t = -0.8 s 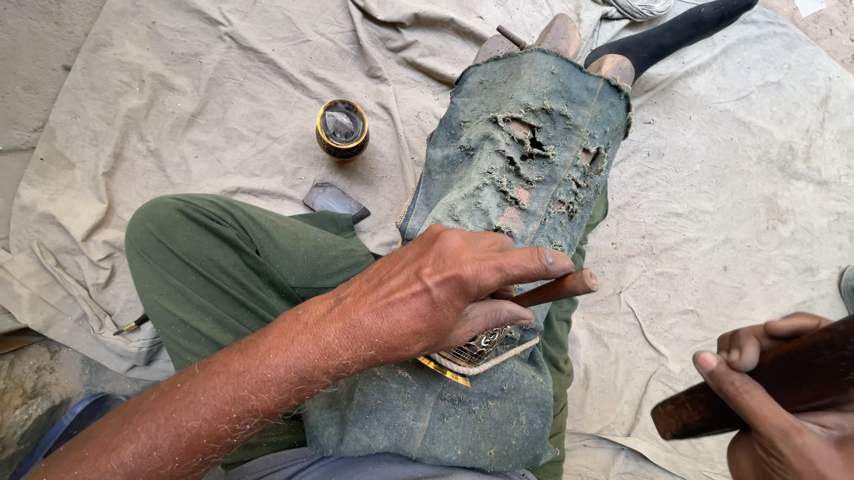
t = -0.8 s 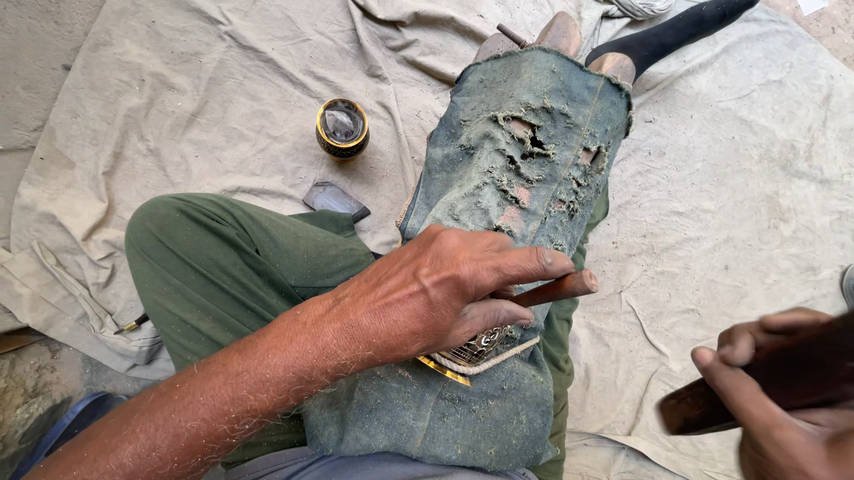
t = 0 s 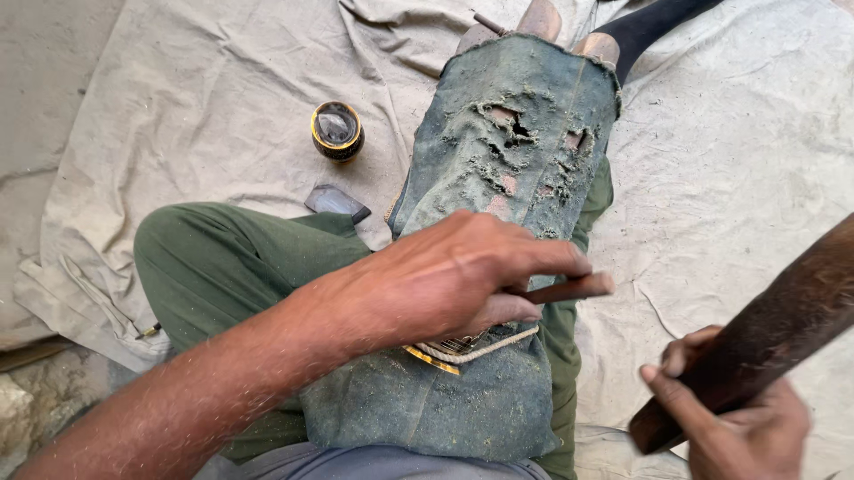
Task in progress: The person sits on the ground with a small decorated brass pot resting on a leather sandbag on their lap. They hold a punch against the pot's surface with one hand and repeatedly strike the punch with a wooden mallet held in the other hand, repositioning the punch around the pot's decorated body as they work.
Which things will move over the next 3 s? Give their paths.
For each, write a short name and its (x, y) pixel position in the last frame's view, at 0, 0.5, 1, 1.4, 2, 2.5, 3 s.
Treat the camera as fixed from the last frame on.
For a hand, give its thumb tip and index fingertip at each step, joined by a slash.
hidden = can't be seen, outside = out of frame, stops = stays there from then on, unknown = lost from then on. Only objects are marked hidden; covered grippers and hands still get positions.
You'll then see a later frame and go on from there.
dark wooden mallet: (763, 333) (650, 378) (712, 376) (637, 369) (734, 364) (764, 378) (716, 394)
slim brown metal punch: (563, 291) (569, 314) (562, 300) (553, 281) (561, 290) (563, 294) (566, 303)
left hand: (550, 322)/(602, 269) (538, 337)/(590, 303) (531, 321)/(571, 295) (519, 314)/(556, 265) (533, 329)/(581, 280) (527, 328)/(596, 280) (520, 334)/(606, 292)
right hand: (652, 377)/(683, 348) (606, 403)/(637, 388) (617, 398)/(645, 376) (575, 411)/(596, 384) (646, 415)/(709, 363) (643, 413)/(684, 377) (635, 431)/(668, 379)

